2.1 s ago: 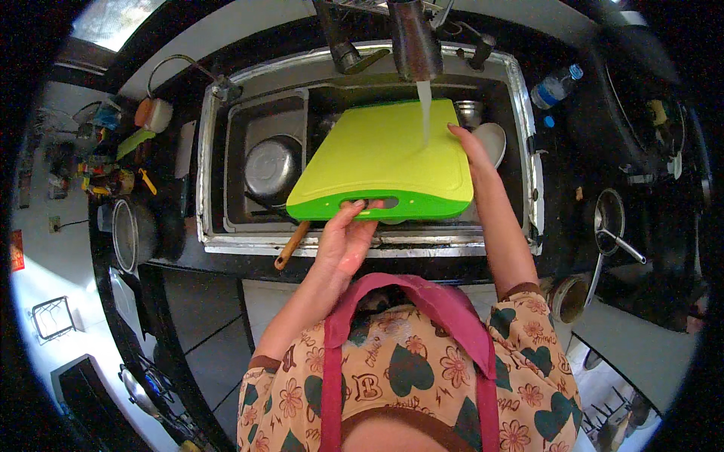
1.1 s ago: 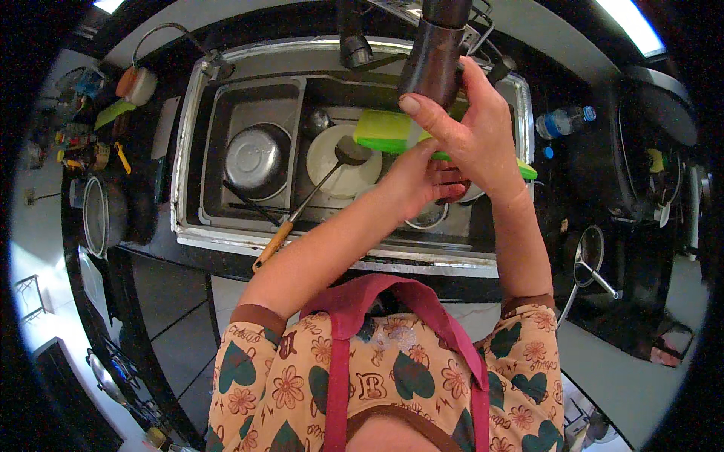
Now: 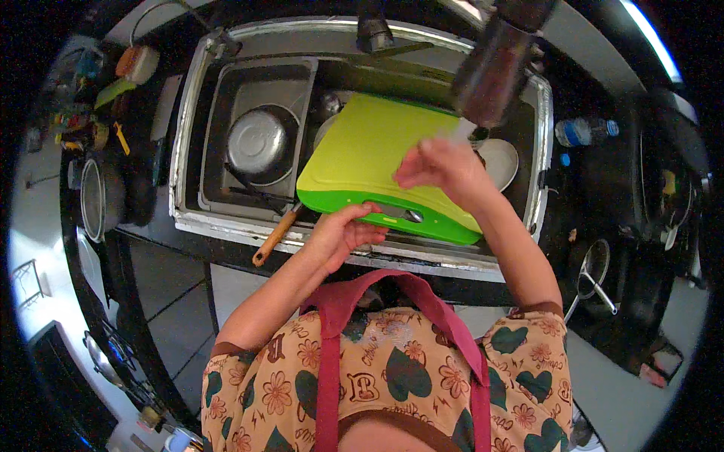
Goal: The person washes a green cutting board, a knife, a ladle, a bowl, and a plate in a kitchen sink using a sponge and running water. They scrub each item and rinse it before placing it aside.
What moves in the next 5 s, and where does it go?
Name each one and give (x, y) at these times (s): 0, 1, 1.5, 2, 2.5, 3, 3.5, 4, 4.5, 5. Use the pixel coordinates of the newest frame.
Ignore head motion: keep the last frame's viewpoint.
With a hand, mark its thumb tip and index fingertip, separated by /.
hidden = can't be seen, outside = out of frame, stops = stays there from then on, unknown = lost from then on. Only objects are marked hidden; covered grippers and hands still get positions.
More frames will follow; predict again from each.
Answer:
green cutting board: (387, 167) (387, 172) (405, 166) (375, 185) (234, 183) (78, 188) (101, 149) (168, 129) (175, 131) (167, 137)
left hand: (364, 206)/(374, 206) (375, 223)/(379, 222) (388, 208)/(391, 195) (287, 247)/(308, 213) (102, 232)/(104, 233) unknown
right hand: (420, 149)/(400, 160) (334, 176)/(328, 146) (440, 133)/(449, 128) (457, 162)/(454, 159) (393, 190)/(413, 171) (358, 195)/(366, 177) (387, 218)/(390, 206) (408, 240)/(412, 229) (418, 224)/(419, 214) (424, 211)/(420, 204)

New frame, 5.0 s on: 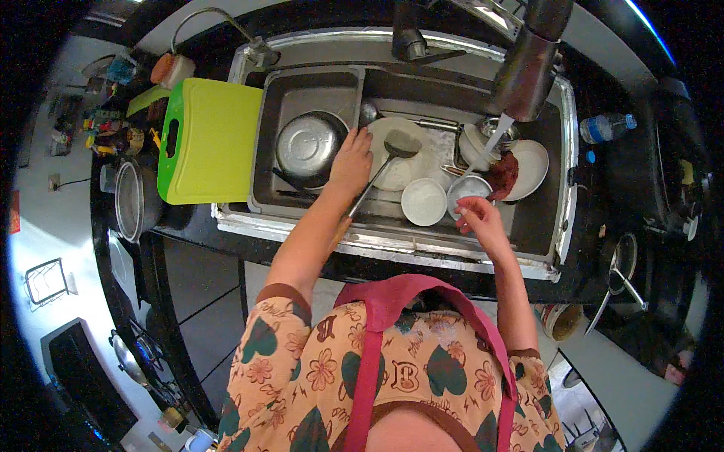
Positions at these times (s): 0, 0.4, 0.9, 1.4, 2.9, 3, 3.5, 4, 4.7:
green cutting board: (210, 141) (210, 141) (210, 141) (210, 141) (173, 192) (187, 190) (211, 170) (203, 158) (202, 153)
left hand: (366, 162)/(368, 150) (358, 158)/(363, 147) (374, 164)/(380, 139) (275, 157)/(264, 137) (154, 282)/(161, 272) (165, 278)/(172, 268) (190, 253)/(198, 241) (198, 232)/(213, 235) (217, 201)/(223, 215)
right hand: (462, 209)/(459, 203) (497, 222)/(493, 215) (488, 190)/(478, 186) (410, 145)/(409, 143) (341, 143)/(348, 144) (330, 144)/(343, 146) (366, 143)/(374, 131) (460, 159)/(456, 160) (433, 187)/(425, 175)

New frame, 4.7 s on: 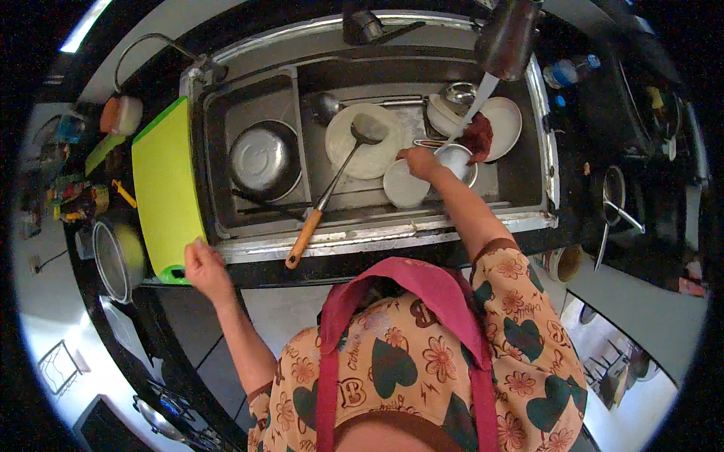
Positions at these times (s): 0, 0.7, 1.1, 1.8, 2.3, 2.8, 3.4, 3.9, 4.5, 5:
small white ceramic bowl: (405, 183) (433, 146) (418, 159) (426, 127) (421, 152) (424, 168) (396, 125) (444, 154) (428, 146) (427, 138)
dark red dishcloth: (476, 137) (481, 125) (466, 148) (428, 155) (425, 147) (418, 154) (446, 173) (465, 136) (477, 156) (470, 172)
left hand: (200, 238)/(211, 250) (430, 148)/(416, 126) (417, 152)/(399, 134) (424, 129)/(411, 115) (421, 155)/(407, 129) (422, 153)/(414, 130) (391, 127)/(391, 126) (449, 161)/(455, 160) (433, 156)/(444, 162) (408, 146)/(399, 131)
right hand: (412, 165)/(401, 156) (466, 134)/(468, 129) (471, 137)/(471, 121) (422, 136)/(425, 128) (426, 140)/(427, 127) (432, 142)/(432, 126) (452, 172)/(452, 155) (469, 122)/(468, 106) (482, 152)/(485, 134) (469, 172)/(458, 153)

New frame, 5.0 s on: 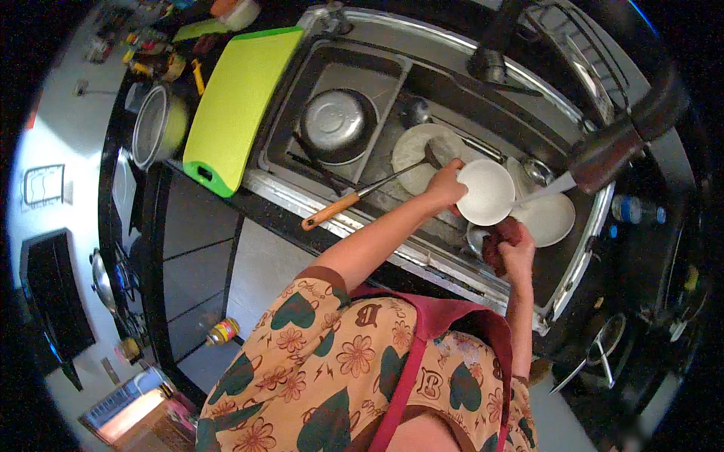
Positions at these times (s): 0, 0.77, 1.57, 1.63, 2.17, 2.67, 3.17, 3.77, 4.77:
small white ceramic bowl: (484, 192) (500, 179) (409, 66) (395, 59) (322, 73) (286, 111) (272, 112) (343, 111) (349, 127)
large steel bowl: (337, 123) (337, 123) (337, 123) (337, 123) (337, 123) (353, 140) (365, 106) (489, 201) (495, 173)
dark red dishcloth: (501, 243) hidden (453, 241) stops
left hand: (464, 189)/(464, 171) (500, 199)/(494, 160) (416, 82)/(406, 55) (405, 75)/(392, 48) (334, 84)/(305, 67) (300, 125)/(270, 107) (289, 119)/(256, 109) (356, 123)/(340, 96) (345, 140)/(352, 111)
right hand: (501, 243)/(502, 221) (505, 184)/(512, 178) (478, 244)/(484, 222) (475, 240)/(481, 220) (369, 111)/(372, 95) (353, 93)/(371, 98) (408, 82)/(403, 83) (537, 222)/(534, 213) (491, 220)/(491, 215)

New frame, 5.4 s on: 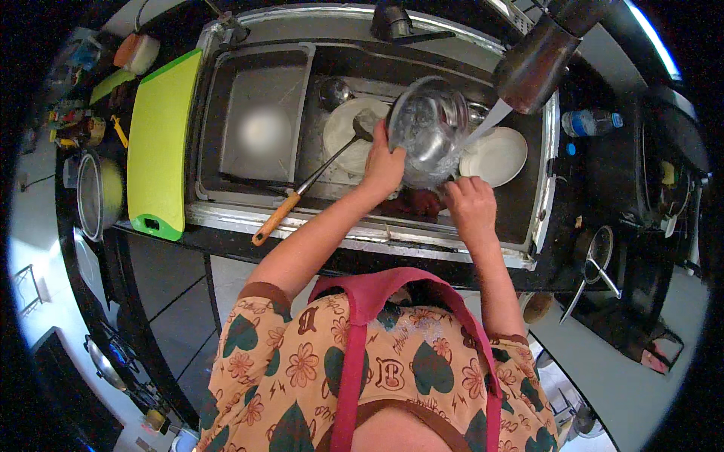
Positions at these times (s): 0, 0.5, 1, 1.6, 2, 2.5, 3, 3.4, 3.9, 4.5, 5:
large steel bowl: (428, 131) (446, 133) (418, 150) (420, 152) (431, 171) (448, 136) (422, 161) (441, 132) (367, 131) (142, 133) (151, 140)
dark red dishcloth: (412, 203) (404, 204) (413, 140) (428, 156) (445, 121) (442, 128) (446, 131) (449, 134) (411, 191) (437, 206) (437, 206)
left hand: (402, 146)/(389, 118) (408, 142)/(410, 105) (386, 151)/(377, 123) (380, 131)/(383, 126) (397, 141)/(392, 141) (423, 123)/(418, 101) (396, 144)/(393, 130) (427, 139)/(409, 148) (358, 157)/(344, 170) (139, 154)/(145, 155) (172, 158)/(164, 154)
right hand: (455, 197)/(452, 189) (417, 197)/(419, 196) (435, 167)/(428, 147) (421, 176)/(423, 168) (435, 128)/(445, 113) (456, 125)/(475, 115) (456, 141)/(455, 126) (441, 128)/(455, 121) (415, 192)/(406, 175) (444, 191)/(442, 180) (446, 171)/(454, 167)

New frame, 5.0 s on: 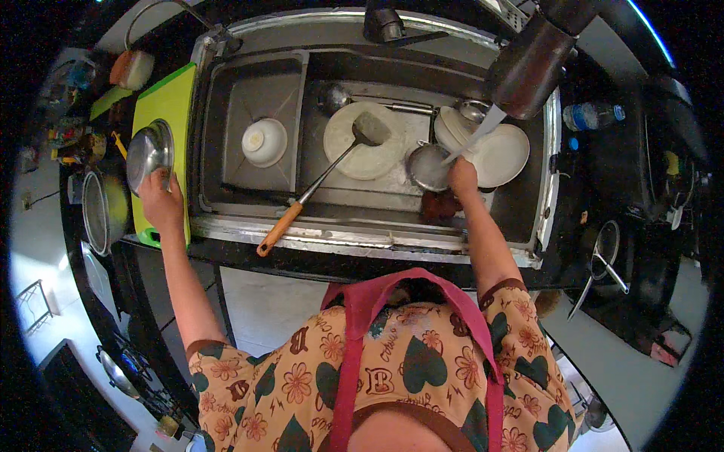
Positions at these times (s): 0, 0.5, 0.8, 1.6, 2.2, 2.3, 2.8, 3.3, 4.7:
small steel bowl: (431, 167) (444, 160) (487, 152) (448, 187) (428, 137) (411, 142) (428, 182) (425, 189) (440, 187)
dark red dishcloth: (439, 207) (439, 207) (437, 204) (431, 173) (433, 175) (457, 174) (448, 148) (452, 136) (442, 159)
left hand: (172, 173)/(164, 170) (436, 169)/(418, 134) (448, 157)/(454, 127) (426, 167)/(432, 152) (394, 134)/(400, 115) (386, 136)/(394, 117) (404, 171)/(411, 151) (407, 177)/(416, 159) (438, 156)/(437, 143)
right hand: (448, 170)/(456, 165) (438, 162)/(441, 165) (442, 212)/(435, 195) (433, 165)/(429, 136) (428, 160)/(435, 156) (448, 156)/(459, 148) (456, 148)/(450, 142) (465, 135)/(478, 132) (438, 155)/(436, 129)

